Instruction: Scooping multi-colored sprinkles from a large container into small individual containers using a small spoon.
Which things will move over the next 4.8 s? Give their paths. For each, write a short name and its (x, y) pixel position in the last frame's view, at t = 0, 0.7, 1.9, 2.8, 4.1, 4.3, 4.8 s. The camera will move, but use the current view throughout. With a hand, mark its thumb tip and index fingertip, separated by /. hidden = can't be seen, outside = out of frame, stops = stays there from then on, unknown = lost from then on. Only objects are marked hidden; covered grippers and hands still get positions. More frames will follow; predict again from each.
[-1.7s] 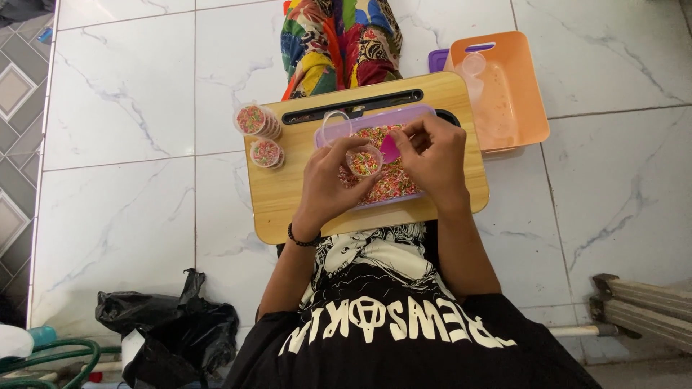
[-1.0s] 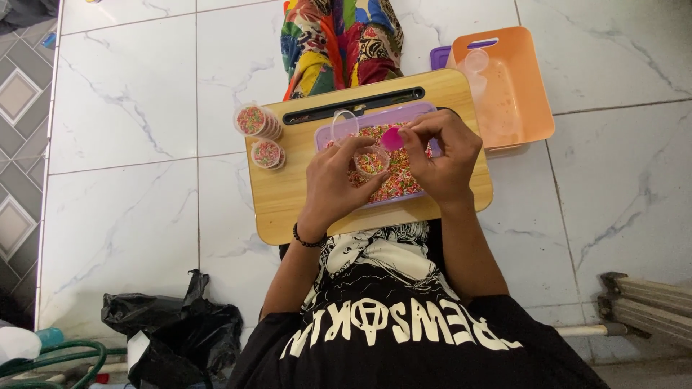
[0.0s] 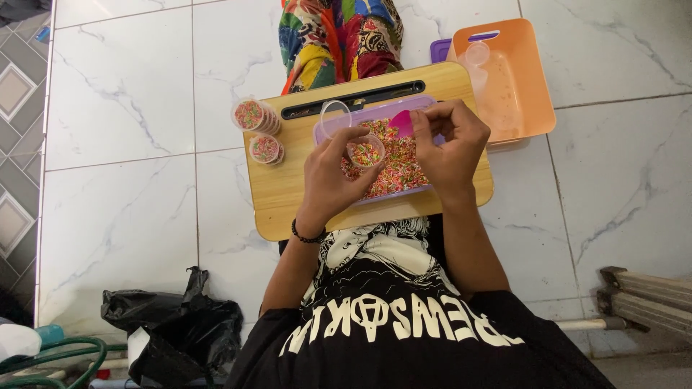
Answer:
small pink spoon: (403, 123) hidden (389, 135) (401, 127) (387, 158) (385, 163) (400, 125)
left hand: (382, 166)/(368, 131) (380, 164)/(364, 127) (381, 164)/(365, 127) (380, 160)/(363, 124) stops
right hand: (415, 108)/(424, 118) (380, 154)/(380, 151) (389, 117)/(403, 127) (411, 108)/(417, 116) (379, 159)/(381, 158) (380, 145)/(385, 147) (413, 106)/(419, 115)

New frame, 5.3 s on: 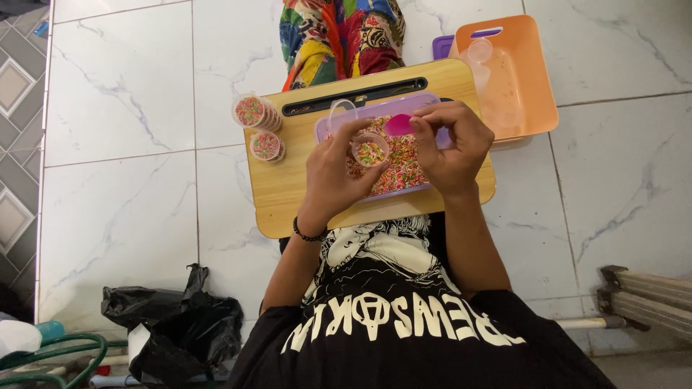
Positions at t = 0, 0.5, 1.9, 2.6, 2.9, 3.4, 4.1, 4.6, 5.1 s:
small clear cup with hinged lid: (370, 150) (354, 140) (356, 143) (366, 150) (365, 150) (357, 145) (356, 145) (363, 149) (356, 143)
small pink spoon: (400, 125) (387, 133) (393, 136) (403, 125) (397, 125) (391, 133) (384, 143) (396, 129) (379, 158)
left hand: (387, 167)/(370, 121) (372, 151)/(345, 108) (376, 155)/(355, 110) (381, 167)/(370, 127) (383, 166)/(367, 122) (378, 158)/(358, 119) (375, 158)/(357, 121) (381, 161)/(367, 129) (374, 156)/(354, 118)
right hand: (409, 113)/(422, 122) (391, 120)/(401, 129) (397, 120)/(409, 105) (414, 109)/(432, 102) (405, 111)/(419, 115) (376, 158)/(377, 147) (387, 123)/(395, 138) (411, 115)/(415, 130) (377, 141)/(383, 145)

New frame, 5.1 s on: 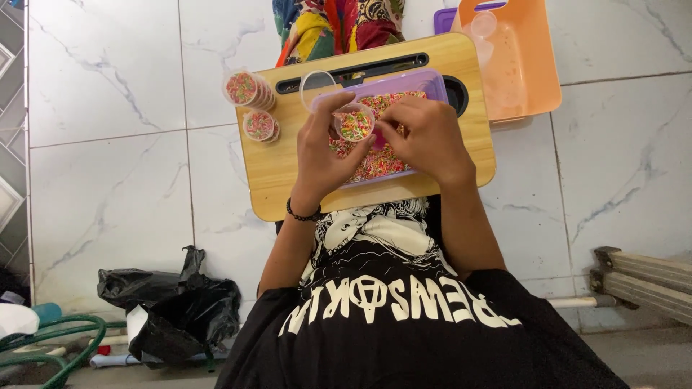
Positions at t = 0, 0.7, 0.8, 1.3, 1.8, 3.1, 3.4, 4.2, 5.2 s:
small clear cup with hinged lid: (354, 122) (355, 123) (355, 123) (357, 124) (369, 134) (359, 126) (360, 125) (360, 126) (366, 132)
small pink spoon: (378, 138) (394, 112) (397, 109) (403, 103) (394, 110) (401, 105) (405, 104) (383, 136) (403, 101)
left hand: (373, 136)/(352, 95) (374, 135)/(352, 95) (373, 136)/(352, 96) (374, 137)/(354, 97) (379, 156)/(374, 112) (374, 139)/(354, 97) (378, 139)/(357, 97) (378, 140)/(356, 95) (384, 150)/(369, 103)
right hand: (376, 121)/(382, 124) (401, 93)/(406, 111) (408, 89)/(410, 105) (422, 83)/(420, 99) (411, 94)/(412, 103) (416, 87)/(416, 102) (424, 83)/(422, 99) (384, 119)/(385, 121) (422, 84)/(421, 99)

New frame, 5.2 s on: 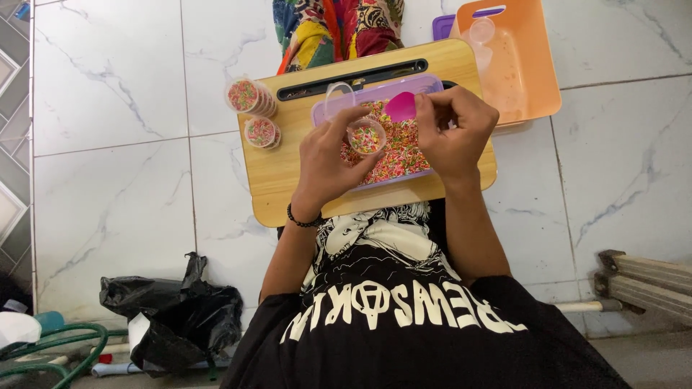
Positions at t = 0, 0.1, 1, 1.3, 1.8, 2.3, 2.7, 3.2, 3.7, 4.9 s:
small pink spoon: (401, 107) (391, 118) (389, 121) (400, 113) (390, 119) (385, 133) (386, 151) (402, 117) (408, 109) (384, 137)
left hand: (384, 156)/(368, 109) (386, 161)/(375, 115) (379, 144)/(357, 102) (378, 147)/(357, 104) (382, 163)/(373, 118) (383, 151)/(361, 104) (381, 152)/(360, 104) (381, 154)/(360, 107) (383, 153)/(361, 105) (379, 148)/(354, 101)
right hand: (420, 90)/(420, 104) (407, 100)/(409, 111) (395, 103)/(400, 118) (416, 93)/(416, 110) (403, 103)/(408, 113) (386, 112)/(390, 120) (383, 133)/(384, 138) (415, 97)/(415, 112) (428, 91)/(426, 106) (387, 121)/(388, 131)

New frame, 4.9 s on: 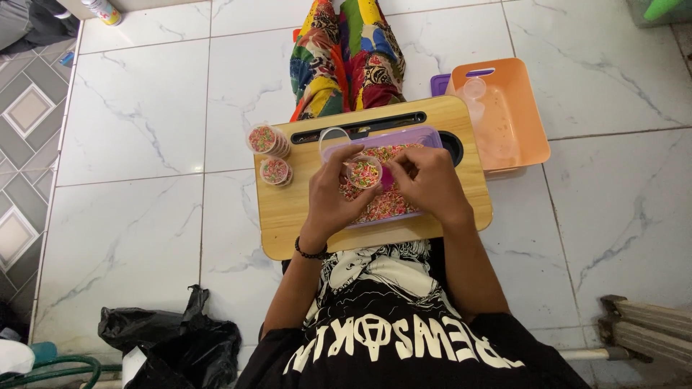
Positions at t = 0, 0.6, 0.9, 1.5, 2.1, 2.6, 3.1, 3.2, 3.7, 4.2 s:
small pink spoon: (387, 176) (405, 151) (391, 163) (391, 164) (391, 164) (402, 151) (387, 178) (387, 175) (391, 163) (406, 152)
left hand: (382, 186)/(361, 144) (385, 188)/(365, 146) (389, 197)/(380, 155) (384, 193)/(369, 151) (384, 194)/(369, 151) (385, 192)/(370, 148) (383, 188)/(365, 145) (382, 190)/(364, 145) (376, 183)/(354, 147) (381, 188)/(361, 150)
right hand: (390, 162)/(391, 170) (419, 137)/(421, 152) (404, 151)/(407, 157) (385, 172)/(386, 172) (396, 150)/(401, 161) (417, 139)/(418, 155) (386, 165)/(392, 170) (384, 182)/(384, 182) (399, 147)/(403, 159) (422, 138)/(424, 150)

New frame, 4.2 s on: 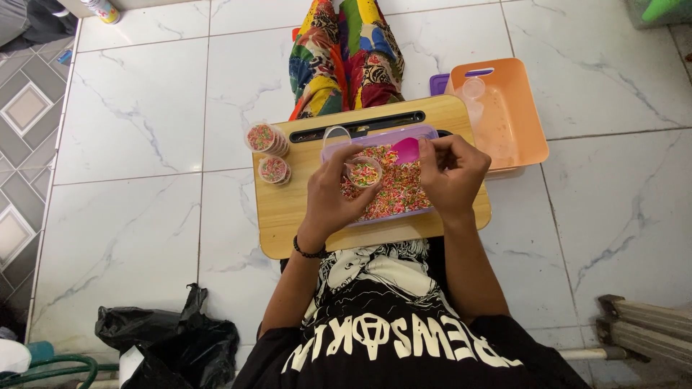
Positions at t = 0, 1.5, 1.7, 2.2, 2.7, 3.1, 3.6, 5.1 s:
small pink spoon: (407, 150) (401, 154) (400, 152) (385, 174) (386, 173) (406, 151) (403, 151) (400, 151)
right hand: (422, 137)/(424, 149) (413, 139)/(417, 151) (415, 139)/(415, 151) (386, 162)/(389, 167) (390, 158)/(393, 168) (422, 136)/(424, 149) (419, 138)/(418, 150) (415, 139)/(417, 149)

